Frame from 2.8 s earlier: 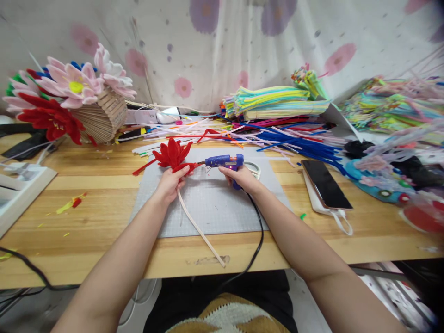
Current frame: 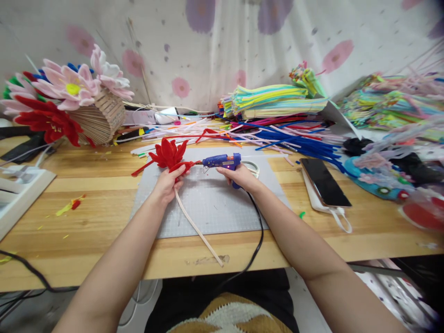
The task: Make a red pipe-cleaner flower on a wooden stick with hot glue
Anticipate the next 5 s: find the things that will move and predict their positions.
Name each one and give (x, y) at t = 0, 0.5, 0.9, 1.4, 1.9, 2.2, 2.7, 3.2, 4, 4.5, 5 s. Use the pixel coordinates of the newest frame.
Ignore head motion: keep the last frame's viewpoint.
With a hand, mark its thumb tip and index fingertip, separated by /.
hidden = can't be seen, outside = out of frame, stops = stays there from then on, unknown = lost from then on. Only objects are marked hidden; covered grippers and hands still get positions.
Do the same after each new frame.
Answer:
blue hot glue gun: (225, 163) (226, 163) (225, 163) (226, 162) (228, 160) (247, 152) (266, 154) (266, 154) (269, 154) stops
red pipe-cleaner petal: (187, 166) (188, 166) (188, 167) (188, 166) (188, 166) (187, 165) (188, 165) (185, 160) (188, 159) (235, 153) (231, 155)
left hand: (156, 165)/(155, 163) (155, 165)/(156, 163) (155, 165)/(155, 163) (155, 165)/(156, 163) (155, 165)/(156, 163) (154, 164)/(153, 162) (154, 165)/(152, 163) (150, 160)/(148, 161) (153, 160)/(153, 166) (138, 159)/(146, 162) (149, 159)/(151, 169)
right hand: (185, 167)/(195, 174) (184, 168)/(193, 174) (184, 168)/(191, 173) (185, 166)/(193, 172) (187, 164)/(197, 172) (204, 155)/(207, 162) (224, 157)/(229, 154) (228, 170)/(242, 170) (153, 163)/(156, 165) (202, 149)/(208, 145) (197, 164)/(199, 154)

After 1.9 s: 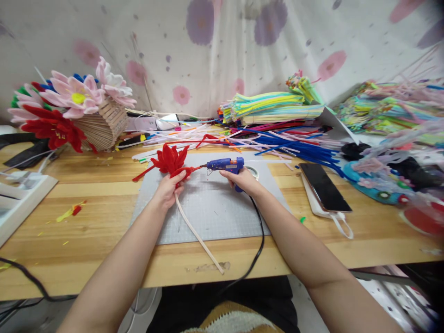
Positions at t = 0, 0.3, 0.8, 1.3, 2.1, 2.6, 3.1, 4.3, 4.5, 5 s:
red pipe-cleaner flower on a stick: (170, 162) (169, 162) (169, 163) (165, 161) (166, 161) (169, 161) (178, 162) (192, 164) stops
blue hot glue gun: (228, 166) (246, 158) (265, 159) stops
red pipe-cleaner petal: (189, 171) (188, 170) (189, 170) (185, 165) (188, 165) (235, 158) (230, 161) (207, 166) stops
left hand: (155, 171)/(156, 168) (154, 170)/(154, 167) (154, 170)/(153, 168) (150, 166)/(149, 166) (154, 166)/(154, 172) (139, 165)/(147, 167) (149, 164)/(152, 175) (151, 163)/(169, 172) (152, 162)/(169, 174) (158, 165)/(169, 173)
right hand: (187, 170)/(197, 177) (204, 161)/(206, 168) (224, 162)/(228, 159) (228, 175)/(242, 175) (153, 168)/(157, 170) (202, 155)/(208, 151) (197, 170)/(199, 160) (169, 170)/(172, 166) stops

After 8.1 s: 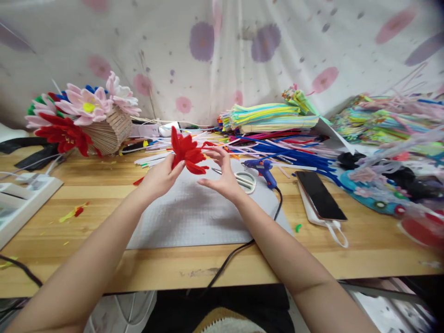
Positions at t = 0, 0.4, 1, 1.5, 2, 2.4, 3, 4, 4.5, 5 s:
red pipe-cleaner flower on a stick: (186, 154) (196, 170) (197, 173) (197, 171) (196, 174) (195, 174) (193, 175) (174, 190) (186, 181) (168, 152)
left hand: (155, 163)/(149, 163) (159, 177)/(153, 174) (162, 184)/(156, 181) (164, 181)/(160, 176) (159, 182)/(156, 177) (159, 182)/(156, 176) (157, 184)/(154, 179) (132, 164)/(148, 169) (139, 176)/(140, 175) (140, 156)/(138, 163)
right hand: (165, 181)/(180, 145) (161, 184)/(175, 153) (166, 184)/(175, 152) (165, 185)/(173, 151) (163, 190)/(167, 153) (161, 189)/(166, 158) (163, 191)/(168, 162) (180, 176)/(181, 172) (182, 171)/(173, 171) (184, 166)/(178, 172)

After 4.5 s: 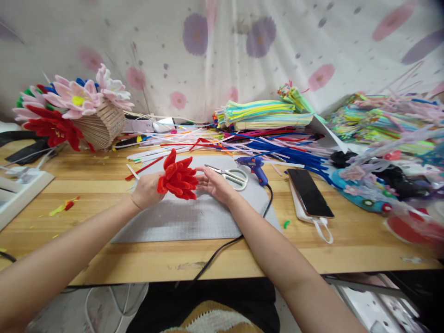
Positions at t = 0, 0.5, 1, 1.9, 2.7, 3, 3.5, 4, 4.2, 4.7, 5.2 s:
red pipe-cleaner flower on a stick: (177, 178) (159, 148) (187, 162) (149, 158) (151, 158) (158, 159) (160, 160) (163, 159) (163, 158) (155, 156) (165, 161)
red pipe-cleaner petal: (203, 141) (203, 141) (203, 141) (203, 141) (203, 141) (201, 138) (196, 138) (204, 121) (200, 121) (198, 154) (189, 172)
long red pipe cleaner: hidden hidden hidden hidden (179, 142) (179, 142) (179, 142) (202, 137) (188, 180) stops
left hand: (130, 171)/(131, 171) (131, 152)/(128, 158) (155, 164)/(154, 169) (121, 159)/(123, 158) (128, 165)/(125, 167) (129, 164)/(134, 166) (140, 164)/(134, 173) (144, 164)/(137, 172) (142, 165)/(136, 171) (144, 166)/(137, 168) (152, 170)/(147, 169)
right hand: (172, 167)/(165, 167) (176, 162)/(170, 168) (165, 170)/(165, 175) (164, 177)/(166, 182) (166, 149)/(165, 137) (166, 147)/(169, 138) (163, 144)/(164, 138) (175, 129)/(172, 118) (172, 129)/(172, 117) (172, 164)/(174, 160) (171, 174)/(172, 169)

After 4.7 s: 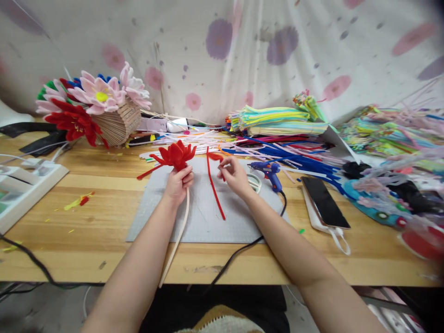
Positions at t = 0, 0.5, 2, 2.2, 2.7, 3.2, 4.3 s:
red pipe-cleaner flower on a stick: (175, 157) (182, 162) (160, 157) (147, 156) (164, 159) (176, 163) (182, 164)
blue hot glue gun: (268, 170) (268, 170) (268, 170) (268, 170) (268, 170) hidden (244, 169)
red pipe-cleaner petal: (216, 157) (207, 175) (180, 162) (169, 163) (187, 168) (198, 174) (201, 175)
long red pipe cleaner: (214, 187) (214, 187) (199, 162) (200, 162) (200, 149) stops
white-handled scissors: (252, 182) (252, 182) (252, 182) (252, 182) (252, 182) (252, 182) (237, 176)
left hand: (163, 167)/(155, 168) (169, 171)/(164, 169) (148, 161)/(146, 157) (139, 156)/(137, 155) (159, 167)/(153, 164) (167, 172)/(164, 170) (170, 173)/(170, 171)
right hand: (189, 166)/(191, 162) (188, 176)/(188, 171) (182, 165)/(180, 162) (188, 160)/(185, 160) (194, 165)/(192, 165) unknown

